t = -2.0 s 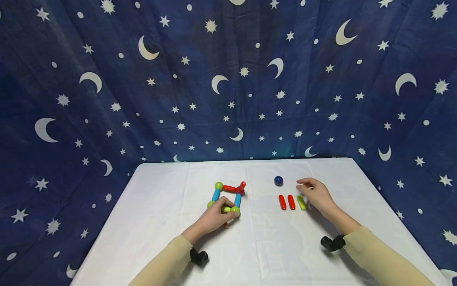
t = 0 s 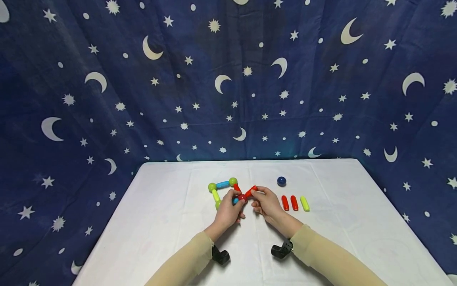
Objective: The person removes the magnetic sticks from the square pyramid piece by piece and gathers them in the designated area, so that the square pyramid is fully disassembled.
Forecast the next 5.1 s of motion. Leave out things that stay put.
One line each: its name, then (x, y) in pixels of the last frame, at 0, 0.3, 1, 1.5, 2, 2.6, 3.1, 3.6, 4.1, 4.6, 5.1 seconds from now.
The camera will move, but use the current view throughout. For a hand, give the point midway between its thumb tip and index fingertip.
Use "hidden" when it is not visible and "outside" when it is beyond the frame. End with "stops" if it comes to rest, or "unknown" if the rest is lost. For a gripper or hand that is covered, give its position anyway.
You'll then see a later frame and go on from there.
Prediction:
red magnetic stick: (251, 192) (252, 192) (307, 187) (316, 201) stops
left hand: (245, 198) (245, 198) (243, 201) (243, 202) (243, 202) (243, 202) (235, 201) (237, 203) (237, 204) stops
right hand: (254, 190) (254, 191) (308, 185) (320, 200) (318, 200) (319, 196) (292, 185) (246, 201) (242, 202) (243, 202) (246, 200)

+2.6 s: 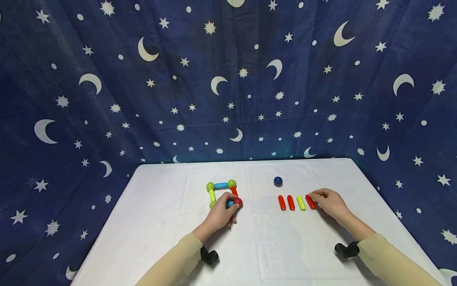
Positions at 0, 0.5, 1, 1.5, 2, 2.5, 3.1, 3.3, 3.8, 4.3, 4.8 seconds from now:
red magnetic ball: (239, 203) (238, 204) (238, 203) (239, 202) (239, 202) (242, 199) (246, 197) stops
green magnetic ball: (232, 184) (232, 184) (232, 184) (232, 184) (232, 184) (232, 183) (228, 185) (225, 187) (220, 198) hidden hidden
light blue magnetic stick: (221, 185) (221, 185) (221, 185) (221, 185) (221, 185) (222, 186) (219, 190) (217, 194) (218, 209) (216, 215) (218, 213)
green magnetic ball: (210, 187) (210, 187) (210, 187) (210, 187) (210, 187) (211, 187) (208, 194) (208, 200) (214, 220) stops
green magnetic ball: (212, 205) hidden hidden hidden hidden hidden hidden hidden hidden (234, 239) (234, 239)
light blue magnetic stick: (230, 203) (227, 204) (228, 203) (229, 203) (229, 203) (227, 206) (224, 214) (227, 220) (245, 233) stops
left hand: (240, 203) (232, 201) (234, 204) (234, 205) (234, 205) (232, 207) (225, 216) (228, 222) (247, 235) (235, 198) (235, 199)
right hand: (315, 195) (288, 185) (243, 201) (239, 203) (240, 202) (243, 200) (245, 198) stops

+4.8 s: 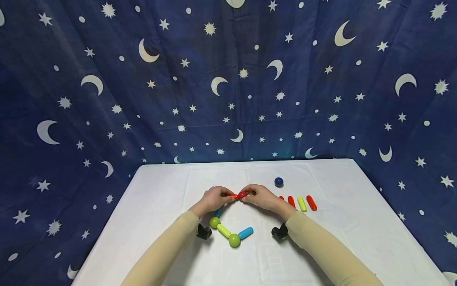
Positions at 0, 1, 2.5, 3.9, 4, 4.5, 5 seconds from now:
red magnetic ball: (243, 195) (244, 195) (291, 176) (291, 180) stops
right hand: (243, 197) (244, 196) (293, 176) (293, 182) (294, 182) (294, 182) (294, 179)

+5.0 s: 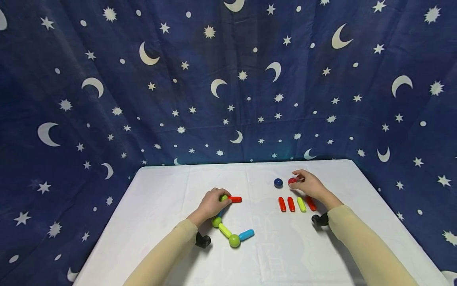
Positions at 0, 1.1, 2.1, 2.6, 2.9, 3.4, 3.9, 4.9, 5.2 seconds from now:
red magnetic stick: (235, 199) (242, 201) (256, 190) (313, 190) (324, 201) stops
green magnetic ball: (224, 199) (231, 198) (232, 199) (232, 199) (232, 200) (232, 200) (232, 200) (244, 198) (244, 198)
light blue magnetic stick: (221, 214) hidden (226, 212) (227, 209) (228, 206) (228, 206) (228, 207) (237, 202) (237, 202)
yellow-green magnetic stick: (225, 231) (226, 230) (226, 231) (226, 231) (226, 231) (226, 231) (226, 231) (224, 222) (224, 222)
green magnetic ball: (234, 241) (232, 244) (232, 244) (232, 244) (232, 244) (232, 244) (233, 244) (223, 235) (223, 235)
light blue magnetic stick: (246, 235) (246, 241) (246, 241) (246, 241) (246, 241) (246, 241) (246, 241) (236, 241) (236, 241)
right hand: (294, 179) (242, 203) (257, 191) (312, 189) (324, 199) (323, 200) (323, 200) (255, 193) (244, 198)

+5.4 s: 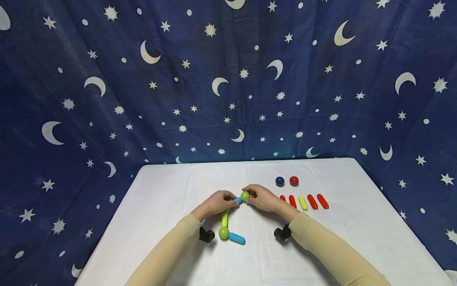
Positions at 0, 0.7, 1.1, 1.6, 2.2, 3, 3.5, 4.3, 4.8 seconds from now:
green magnetic ball: (245, 196) (247, 194) (272, 176) (306, 173) (307, 179) stops
light blue magnetic stick: (238, 200) (238, 201) (238, 202) (237, 204) (238, 204) (238, 204) (237, 204) (245, 202) (247, 202)
green magnetic ball: hidden hidden hidden hidden hidden hidden (226, 206) (235, 202) (236, 201)
green magnetic ball: (224, 233) (224, 233) (224, 233) (224, 233) (224, 233) (224, 233) (224, 233) (225, 224) (225, 223)
right hand: (246, 197) (247, 195) (273, 178) (307, 173) (310, 180) (310, 181) (312, 175) (251, 199) (248, 204)

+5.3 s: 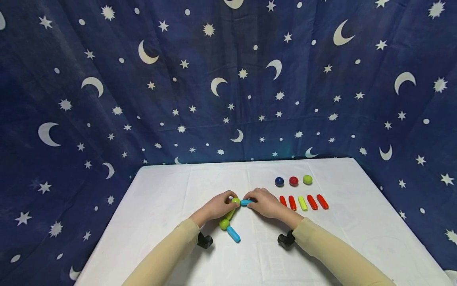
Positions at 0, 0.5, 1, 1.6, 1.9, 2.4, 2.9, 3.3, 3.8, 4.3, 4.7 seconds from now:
light blue magnetic stick: (247, 203) (262, 189) (324, 184) (332, 199) stops
green magnetic ball: (236, 202) (236, 202) (236, 203) (236, 203) (236, 202) (235, 202) (236, 203) (239, 202) (246, 201) stops
yellow-green magnetic stick: (230, 214) (230, 214) (230, 214) (230, 214) (230, 215) (230, 214) (231, 211) (233, 209) (238, 206) stops
green magnetic ball: (224, 224) (224, 224) (224, 224) (224, 224) (224, 224) (224, 224) (224, 224) (225, 221) (227, 216) stops
left hand: (239, 202) (239, 202) (240, 203) (239, 203) (239, 203) (239, 203) (234, 209) (235, 210) (240, 207) stops
right hand: (247, 205) (263, 192) (324, 183) (334, 196) (333, 197) (334, 198) (335, 186) (297, 183) (251, 199) (246, 201) (247, 203)

